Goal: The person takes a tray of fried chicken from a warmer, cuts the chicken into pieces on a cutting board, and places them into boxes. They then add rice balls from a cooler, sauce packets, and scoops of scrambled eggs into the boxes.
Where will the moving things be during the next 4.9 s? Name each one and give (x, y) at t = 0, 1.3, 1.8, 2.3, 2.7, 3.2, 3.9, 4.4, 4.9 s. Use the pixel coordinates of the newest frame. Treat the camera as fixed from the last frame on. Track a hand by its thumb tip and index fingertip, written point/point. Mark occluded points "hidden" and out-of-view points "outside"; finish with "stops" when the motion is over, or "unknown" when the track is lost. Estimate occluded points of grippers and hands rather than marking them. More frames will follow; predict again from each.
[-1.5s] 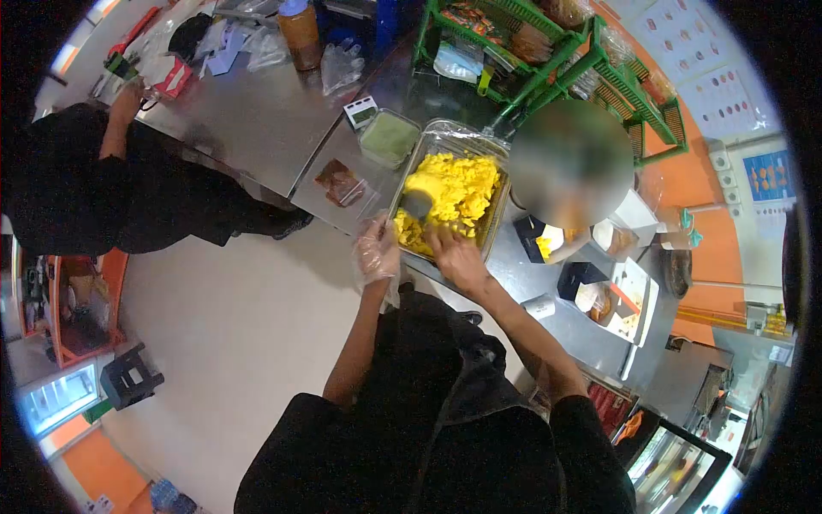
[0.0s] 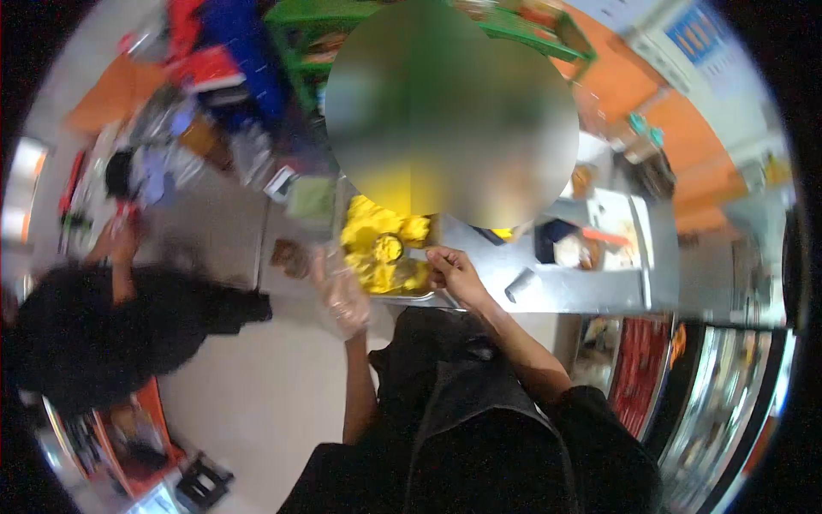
dark serving scoop: (392, 248) hidden (575, 245) (572, 254) (583, 250) (594, 259) (586, 241) (527, 275) (401, 264)
left hand: (351, 272)/(341, 260) (366, 268)/(361, 254) (354, 267)/(348, 256) (418, 265)/(413, 249) (538, 260)/(540, 249) (547, 257)/(546, 253) (568, 257)/(571, 243) (381, 295)/(364, 283) (344, 284)/(337, 278)
right hand: (431, 249)/(424, 258) (575, 278)/(577, 264) (577, 274)/(577, 261) (583, 279)/(583, 264) (587, 281)/(590, 266) (604, 281)/(604, 272) (592, 270)/(593, 258) (554, 295)/(545, 289) (437, 290)/(420, 271)

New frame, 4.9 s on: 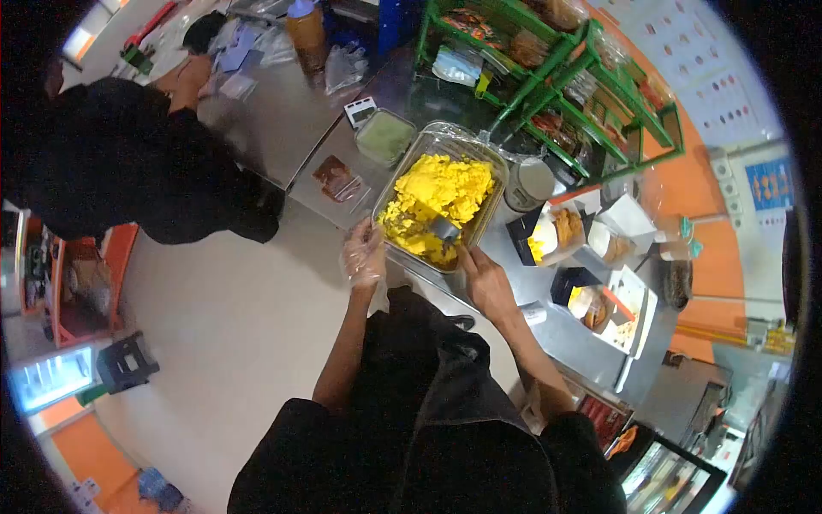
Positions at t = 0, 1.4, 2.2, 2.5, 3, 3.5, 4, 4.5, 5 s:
dark serving scoop: (444, 230) (433, 214) (467, 228) (409, 231) (416, 226) (406, 223) (440, 229) (413, 238) (409, 233)
left hand: (377, 225)/(372, 216) (393, 238)/(386, 224) (388, 232)/(382, 217) (387, 230)/(383, 218) (387, 227)/(377, 204) (383, 228)/(378, 211) (390, 230)/(381, 217) (393, 237)/(388, 230) (399, 242)/(385, 224)
right hand: (465, 270)/(459, 244) (420, 239)/(428, 217) (466, 255)/(464, 242) (432, 266)/(424, 243) (438, 233)/(434, 239) (414, 245)/(412, 232) (460, 237)/(456, 241) (426, 264)/(423, 251) (433, 234)/(430, 243)

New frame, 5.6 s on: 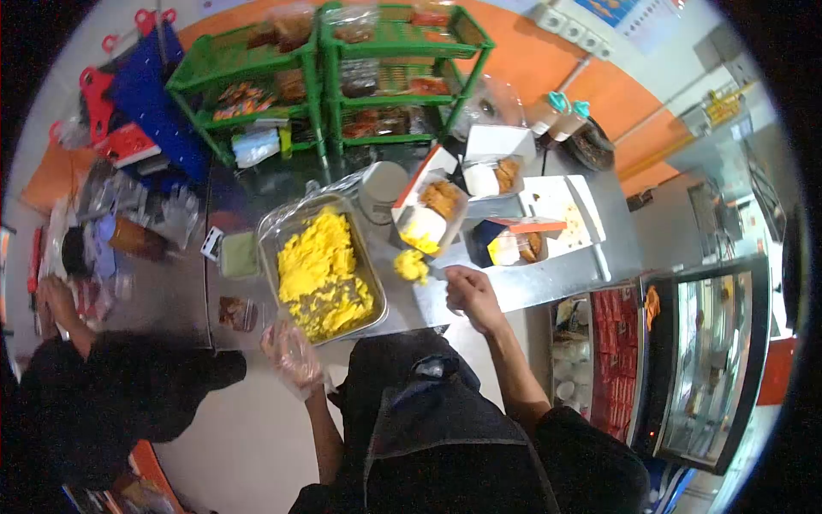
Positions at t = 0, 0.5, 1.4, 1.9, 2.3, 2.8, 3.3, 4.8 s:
dark serving scoop: (415, 267) (508, 164) (479, 165) (478, 180) (479, 230) (321, 302) stops
brown sauce packet: (230, 311) (230, 311) (230, 311) (230, 311) (230, 311) (226, 309) (213, 333) (419, 178)
brown sauce packet: (240, 315) (240, 315) (240, 315) (240, 315) (240, 315) (240, 315) (240, 315) (536, 243)
left hand: (289, 330)/(276, 322) (304, 324)/(297, 312) (331, 345)/(323, 342) (310, 351)/(304, 349) (296, 358)/(284, 352) (249, 318)/(230, 307) (202, 348)/(196, 340) (454, 171)/(434, 175)
right hand: (449, 269)/(442, 275) (540, 167)/(537, 176) (504, 185)/(497, 174) (497, 186)/(494, 178) (511, 215)/(510, 224) (404, 307)/(399, 297) (280, 362)/(277, 353) (546, 240)/(542, 240)

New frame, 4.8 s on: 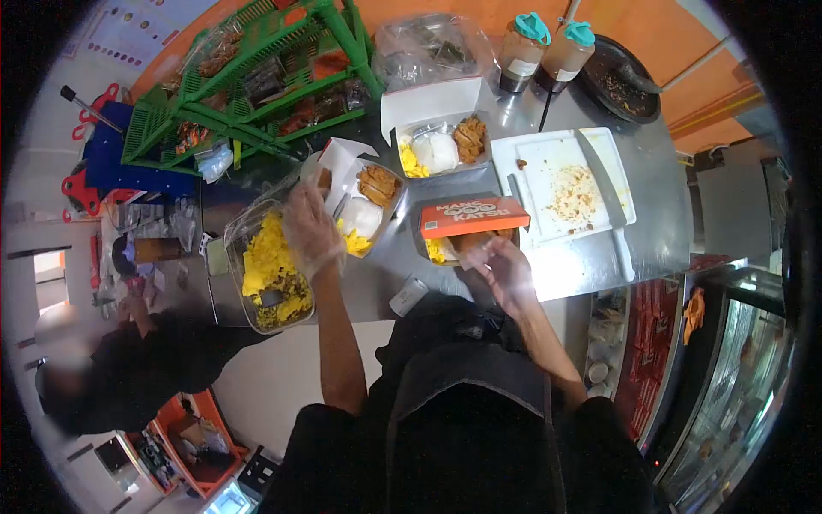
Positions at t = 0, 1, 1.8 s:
brown sauce packet: (321, 180) hidden (367, 201)
brown sauce packet: (473, 247) (503, 157) (433, 130)
left hand: (316, 185)/(309, 187) (340, 216)/(336, 195) (371, 192)/(353, 175)
right hand: (496, 240)/(489, 240) (546, 159)/(535, 159) (488, 130)/(486, 132)

